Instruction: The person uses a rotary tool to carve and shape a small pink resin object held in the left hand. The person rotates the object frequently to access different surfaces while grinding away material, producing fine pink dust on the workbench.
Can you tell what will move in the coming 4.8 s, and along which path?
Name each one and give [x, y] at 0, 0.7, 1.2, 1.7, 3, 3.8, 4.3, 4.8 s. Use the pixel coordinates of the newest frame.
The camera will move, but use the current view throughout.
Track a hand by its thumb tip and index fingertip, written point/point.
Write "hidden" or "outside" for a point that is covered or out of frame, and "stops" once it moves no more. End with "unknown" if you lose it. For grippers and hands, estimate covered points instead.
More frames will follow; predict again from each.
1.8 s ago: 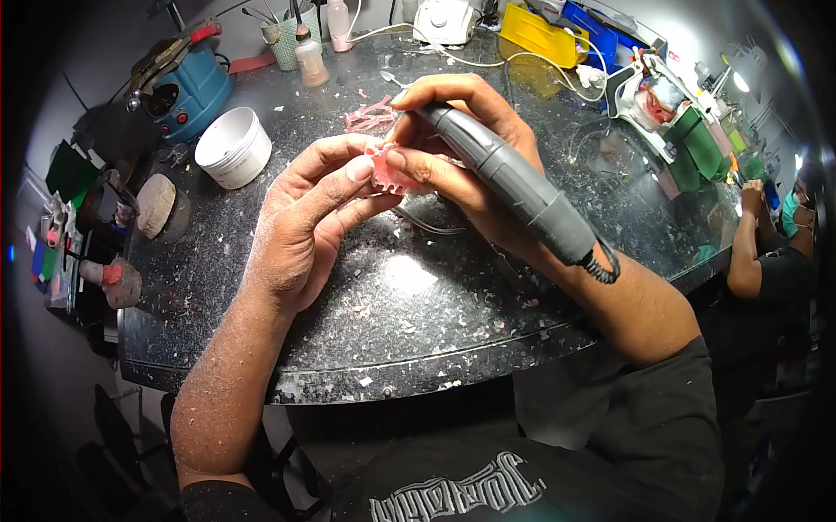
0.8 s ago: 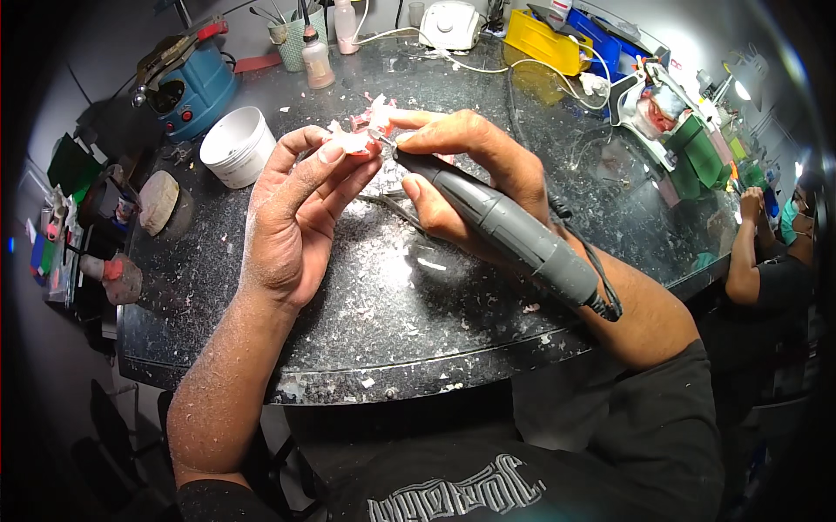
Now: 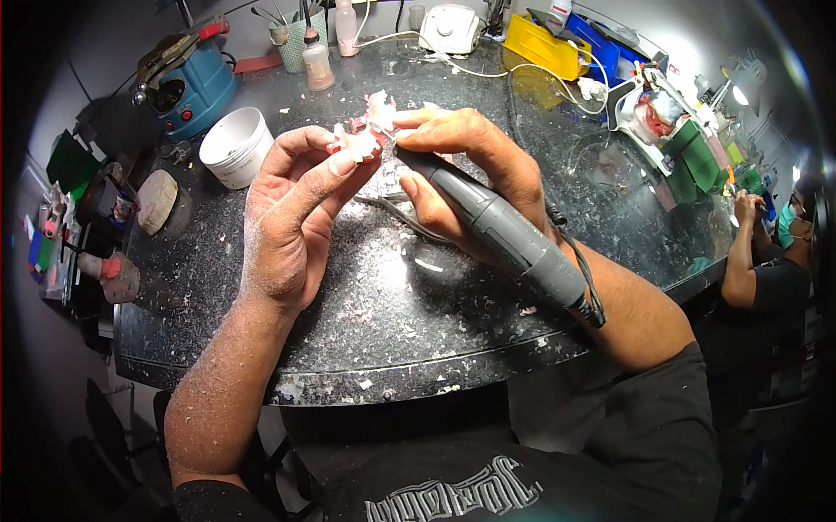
gray rotary tool: [494, 227] [497, 232] [493, 236] [488, 239] [492, 233] [488, 245] [481, 246] [493, 231]
left hand: [339, 163]/[329, 137] [324, 154]/[329, 141] [329, 156]/[331, 144] [326, 155]/[337, 149] [343, 165]/[335, 144] [359, 177]/[341, 161] [364, 180]/[346, 170] [384, 191]/[361, 157]
right hand: [411, 185]/[406, 143] [399, 201]/[400, 153] [401, 206]/[398, 160] [404, 199]/[393, 160] [401, 203]/[391, 160] [397, 213]/[391, 169] [389, 218]/[381, 174] [389, 183]/[394, 132]

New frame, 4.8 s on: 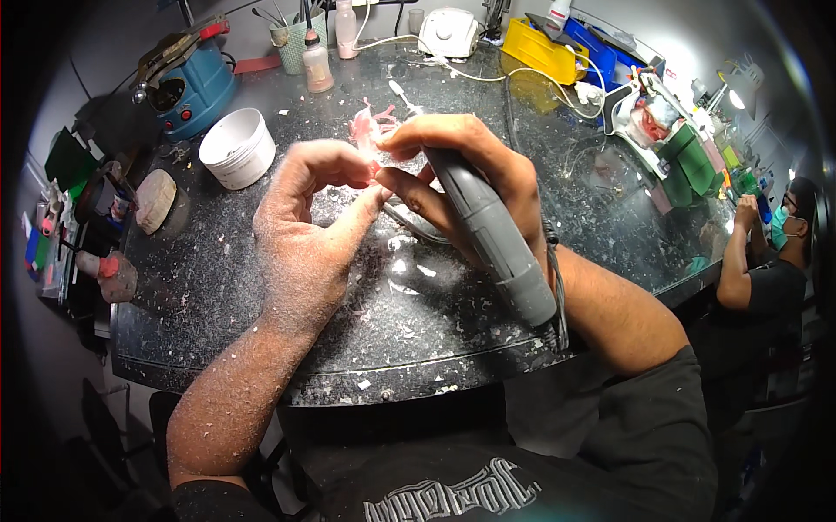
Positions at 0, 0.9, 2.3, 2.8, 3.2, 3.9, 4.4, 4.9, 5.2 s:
pink resin denture: [370, 146] [345, 146] [348, 153] stops
gray rotary tool: [490, 232] [539, 167] [534, 164] [535, 164] [533, 165] [530, 168] [535, 164] stops
left hand: [382, 193]/[360, 159] [336, 153]/[358, 129] [337, 157]/[359, 144] stops
right hand: [388, 185]/[394, 134] [426, 136]/[422, 128] [419, 144]/[417, 144] [417, 143]/[415, 144] [417, 149]/[415, 148] [426, 156]/[422, 150] [418, 159]/[418, 152] stops

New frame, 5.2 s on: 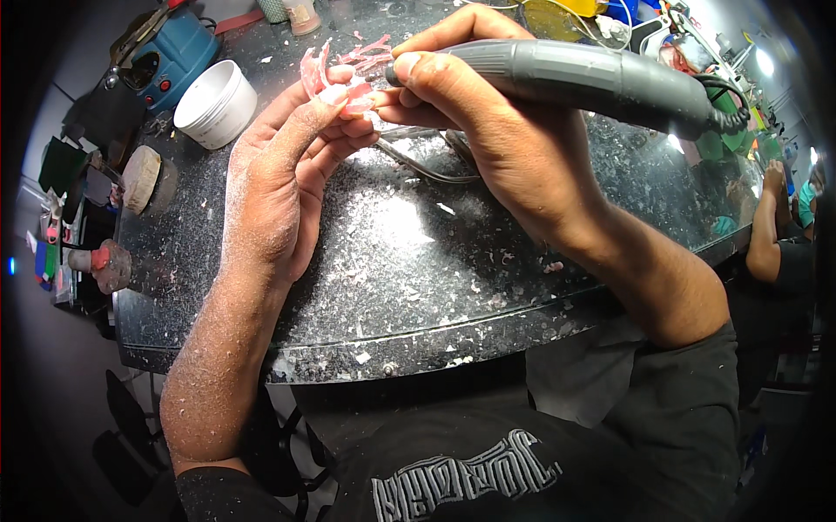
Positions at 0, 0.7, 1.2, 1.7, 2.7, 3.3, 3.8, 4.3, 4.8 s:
pink resin denture: [332, 86] [331, 82] [322, 69] [322, 68] [328, 71] [325, 93] [327, 99] [329, 103] [328, 106]
gray rotary tool: [567, 76] [560, 81] [569, 101] [567, 103] [560, 104] [559, 124] [524, 172] [531, 179] [529, 182]
left hand: [321, 91]/[346, 77] [332, 92]/[339, 63] [334, 99]/[317, 39] [336, 90]/[316, 33] [343, 96]/[324, 47] [341, 105]/[329, 53] [341, 106]/[312, 80] [332, 107]/[307, 87] [332, 111]/[307, 93]
right hand: [408, 75]/[406, 67] [404, 76]/[404, 63] [404, 81]/[404, 65] [403, 80]/[402, 62] [400, 86]/[405, 66] [404, 89]/[410, 63] [389, 140]/[398, 94] stops

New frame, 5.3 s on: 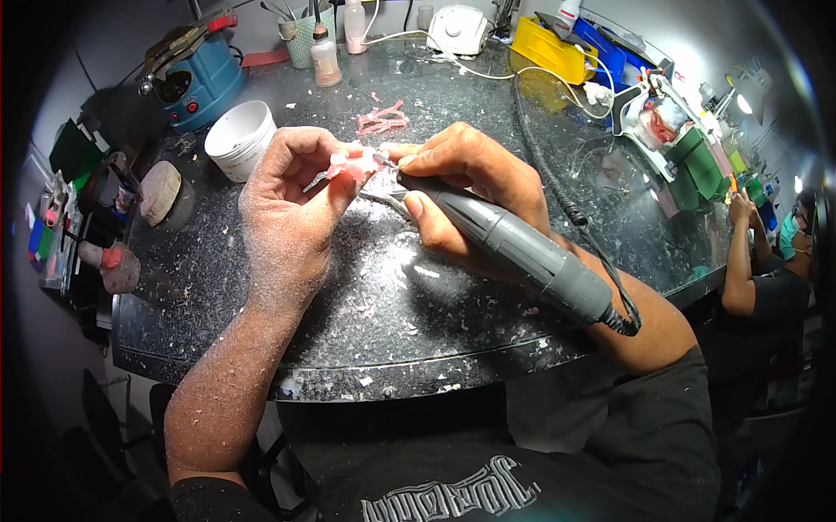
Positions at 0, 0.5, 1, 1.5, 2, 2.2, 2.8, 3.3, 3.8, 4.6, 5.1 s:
gray rotary tool: [509, 243] [507, 243] [501, 250] [501, 250] [508, 252] [510, 254] [501, 249] [502, 262] [505, 250] [480, 275] [485, 285]
right hand: [409, 210]/[408, 171] [410, 209]/[410, 165] [408, 209]/[406, 169] [405, 209]/[402, 171] [405, 214]/[412, 175] [408, 212]/[415, 173] [401, 221]/[401, 174] [398, 221]/[404, 180] [400, 219]/[401, 172] [386, 231]/[376, 199] [390, 243]/[374, 211]

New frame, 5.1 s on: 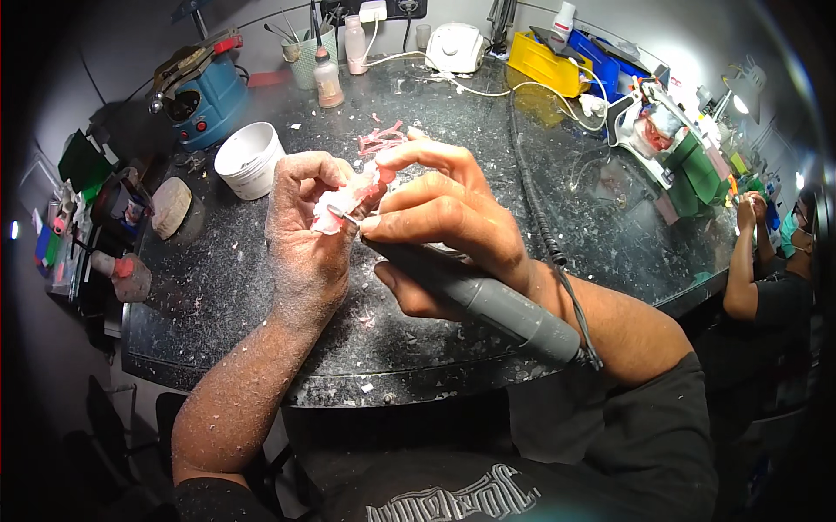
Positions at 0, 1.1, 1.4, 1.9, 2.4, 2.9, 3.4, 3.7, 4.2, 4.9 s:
pink resin denture: [353, 196] [351, 199] [350, 199] [351, 199] [346, 195] [348, 198] [343, 194] [363, 198] [395, 157] [395, 164]
gray rotary tool: [475, 295] [473, 302] [476, 304] [473, 308] [470, 308] [469, 313] [492, 288] [524, 199] [513, 185] [503, 194]
left hand: [364, 190]/[338, 175] [376, 216]/[352, 174] [375, 209]/[351, 174] [376, 212]/[349, 174] [373, 189]/[351, 178] [369, 187]/[354, 187] [370, 185]/[354, 182] [379, 200]/[355, 176] [368, 175]/[372, 157] [368, 180]/[366, 157]
right hand: [388, 258]/[370, 228] [385, 283]/[367, 250] [381, 283]/[362, 253] [380, 282]/[362, 254] [379, 287]/[359, 255] [384, 283]/[366, 247] [383, 274]/[392, 201] [402, 188]/[405, 142] [426, 155]/[430, 125] [415, 170]/[419, 137]

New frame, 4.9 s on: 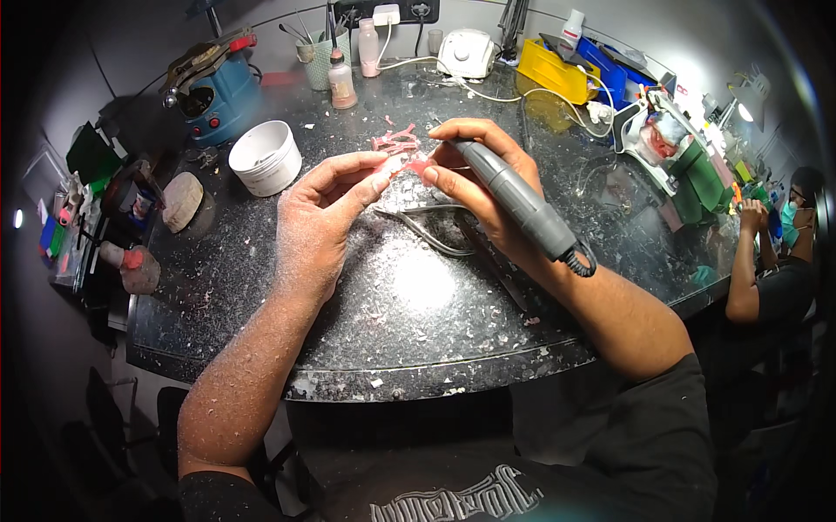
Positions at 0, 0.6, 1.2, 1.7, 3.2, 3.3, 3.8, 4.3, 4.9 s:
pink resin denture: [410, 166] [415, 174] [401, 155] [389, 166] [398, 178] [397, 179] [393, 184] [413, 190] [394, 179]
gray rotary tool: [513, 197] [510, 206] [518, 203] [513, 206] [501, 210] [503, 218] [497, 212] [507, 190] [527, 231]
left hand: [383, 180]/[381, 158] [403, 195]/[403, 179] [382, 175]/[380, 163] [381, 175]/[385, 157] [372, 178]/[378, 174] [373, 180]/[379, 177] [357, 177]/[375, 179] [393, 186]/[393, 159] [385, 187]/[381, 157]
right hand: [430, 171]/[434, 140] [431, 177]/[433, 133] [436, 165]/[440, 134] [428, 179]/[430, 138] [421, 188]/[420, 154] [419, 194]/[417, 158] [416, 195]/[413, 162] [425, 183]/[411, 163] [430, 177]/[426, 135]

